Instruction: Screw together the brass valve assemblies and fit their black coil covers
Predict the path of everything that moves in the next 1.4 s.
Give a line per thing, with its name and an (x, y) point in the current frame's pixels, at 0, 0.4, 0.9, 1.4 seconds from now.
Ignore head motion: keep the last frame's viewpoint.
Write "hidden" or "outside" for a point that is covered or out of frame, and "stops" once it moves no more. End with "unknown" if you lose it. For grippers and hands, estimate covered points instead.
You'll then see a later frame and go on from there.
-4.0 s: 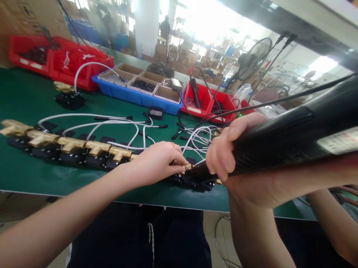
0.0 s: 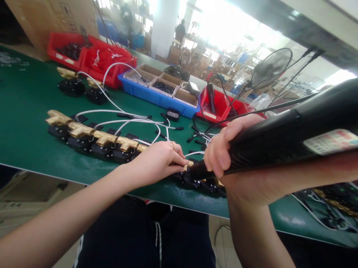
black electric screwdriver: (281, 139) (274, 136) (264, 136) hidden

